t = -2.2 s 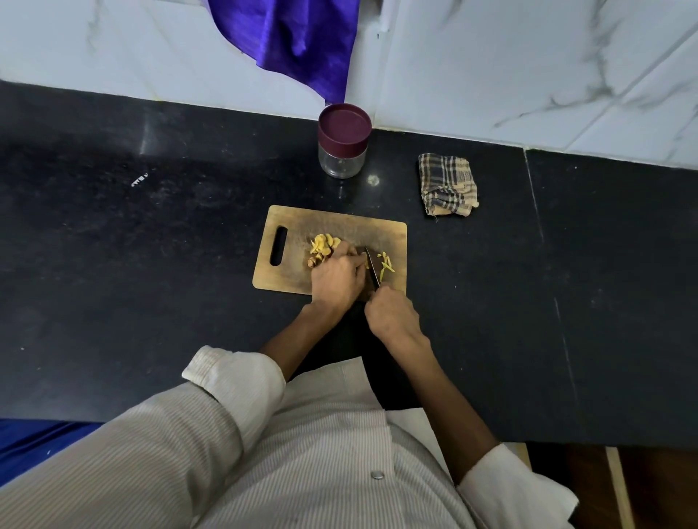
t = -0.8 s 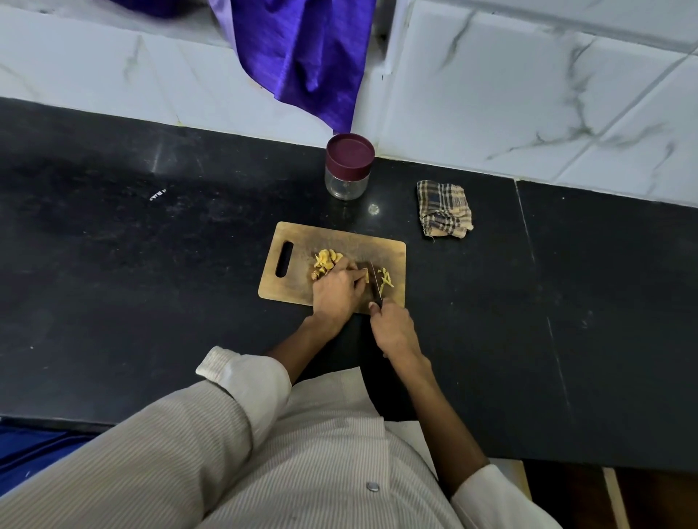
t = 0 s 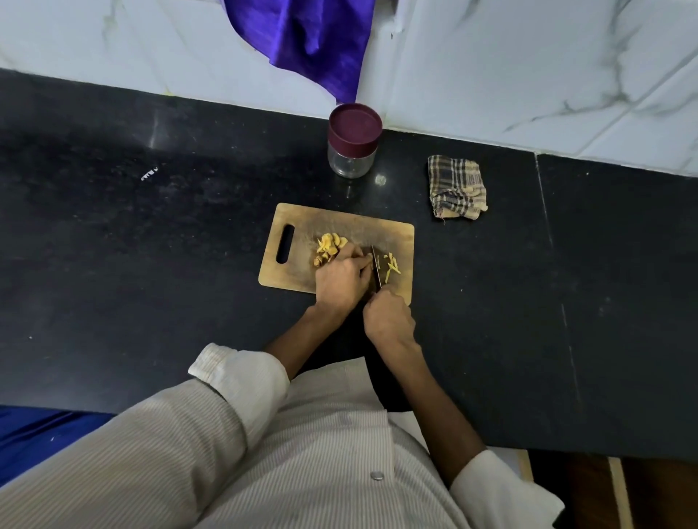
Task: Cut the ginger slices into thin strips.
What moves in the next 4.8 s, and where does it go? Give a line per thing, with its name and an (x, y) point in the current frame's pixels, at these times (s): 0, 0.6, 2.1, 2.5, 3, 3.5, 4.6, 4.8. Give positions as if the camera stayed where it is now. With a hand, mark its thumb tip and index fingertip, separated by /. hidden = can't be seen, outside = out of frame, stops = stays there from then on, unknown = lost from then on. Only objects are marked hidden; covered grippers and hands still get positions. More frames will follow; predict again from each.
right hand: (375, 299)/(382, 296) (374, 299)/(380, 297) (380, 285)/(379, 300) (372, 293)/(374, 304) (372, 291)/(375, 302) (377, 302)/(382, 306) (370, 293)/(373, 306) (371, 294)/(373, 306)

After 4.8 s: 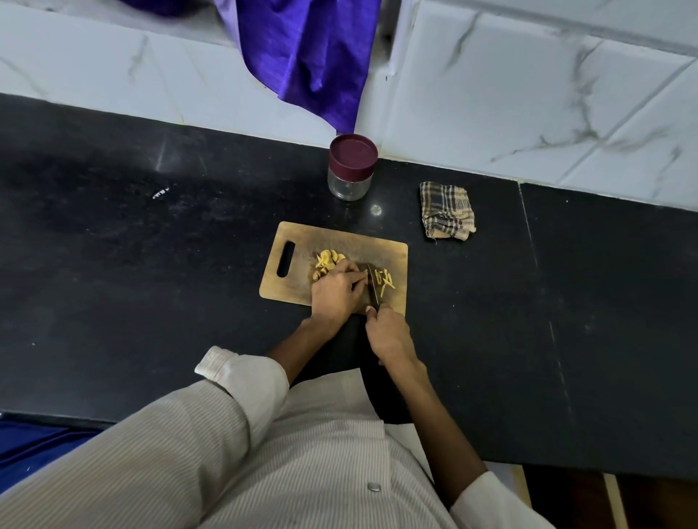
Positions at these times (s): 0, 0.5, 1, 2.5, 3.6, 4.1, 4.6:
right hand: (367, 305)/(369, 317) (370, 310)/(376, 311) (372, 307)/(376, 311) (367, 304)/(367, 318) (373, 319)/(378, 331) (373, 310)/(376, 314) (375, 302)/(379, 314)

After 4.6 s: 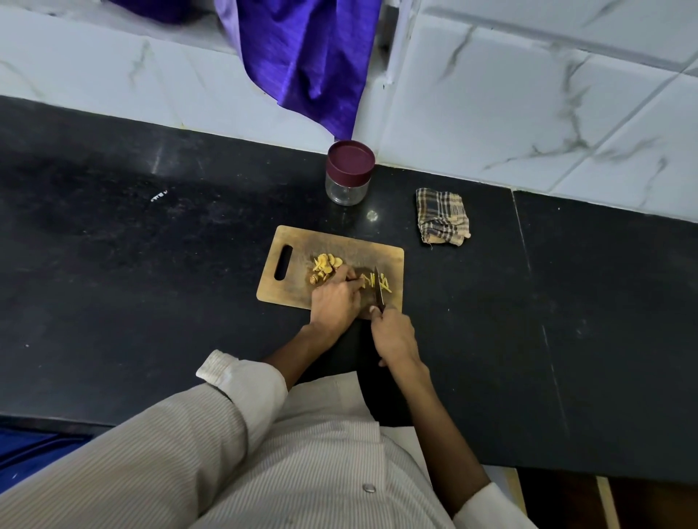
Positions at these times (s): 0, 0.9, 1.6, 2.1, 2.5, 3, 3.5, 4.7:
small kitchen knife: (380, 292) (378, 291) (370, 293) (367, 294) (368, 306) (372, 296) (374, 296) (366, 294)
right hand: (371, 305)/(375, 318) (371, 306)/(373, 318) (364, 309)/(366, 322) (363, 307)/(365, 319) (367, 322)/(372, 330) (364, 310)/(368, 321) stops

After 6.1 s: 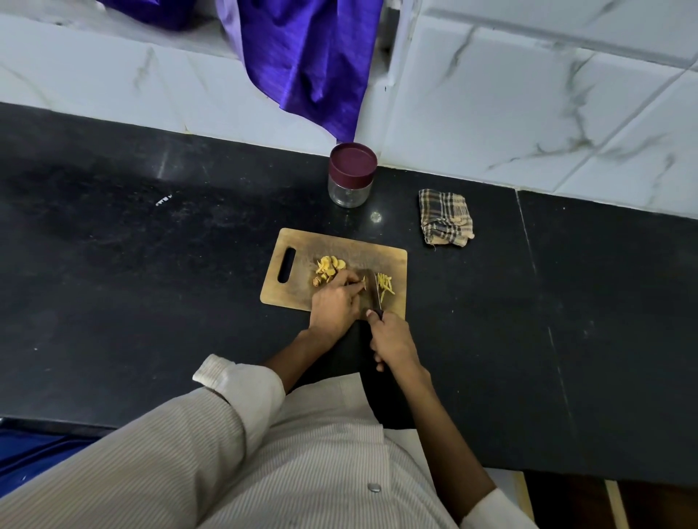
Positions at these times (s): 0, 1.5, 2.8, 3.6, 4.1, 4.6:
small kitchen knife: (376, 298) (370, 296) (372, 301) (387, 305) stops
left hand: (354, 295)/(360, 287) (355, 298)/(361, 290) (350, 294)/(358, 279) (331, 280)/(340, 265) (322, 289)/(324, 275) (333, 302)/(338, 288)
right hand: (370, 311)/(370, 327) (367, 311)/(367, 326) (368, 314)/(367, 329) (382, 320)/(381, 332) (382, 326)/(384, 336) (386, 324)/(388, 340)

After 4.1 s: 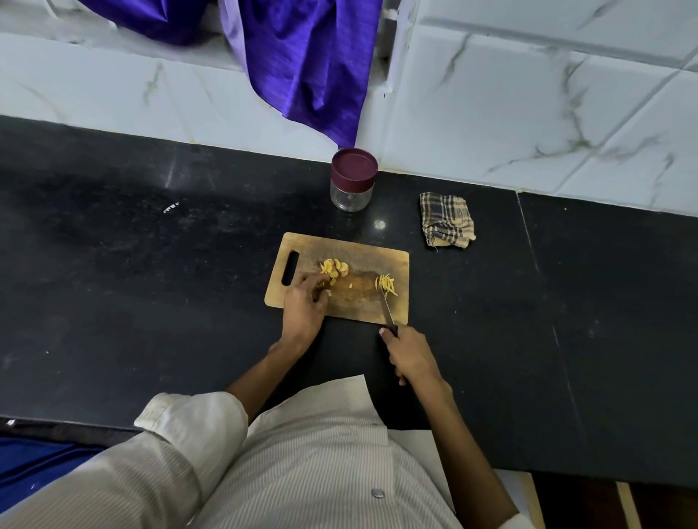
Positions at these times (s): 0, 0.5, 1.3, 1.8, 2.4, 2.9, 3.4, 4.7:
small kitchen knife: (387, 311) (391, 309) (378, 281) (377, 280) (384, 284) (379, 293) stops
ginger slice: hidden hidden (321, 283) (322, 282) (364, 286) stops
left hand: (325, 291)/(327, 276) (336, 304)/(341, 289) (333, 306)/(343, 300) (321, 285)/(318, 277) (360, 286)/(366, 279) stops
right hand: (385, 327)/(387, 337) (389, 325)/(392, 341) (375, 298)/(379, 312) (375, 297)/(380, 310) (379, 302)/(377, 314) (378, 309)/(377, 312) (372, 311)/(378, 312) (372, 312)/(375, 320)

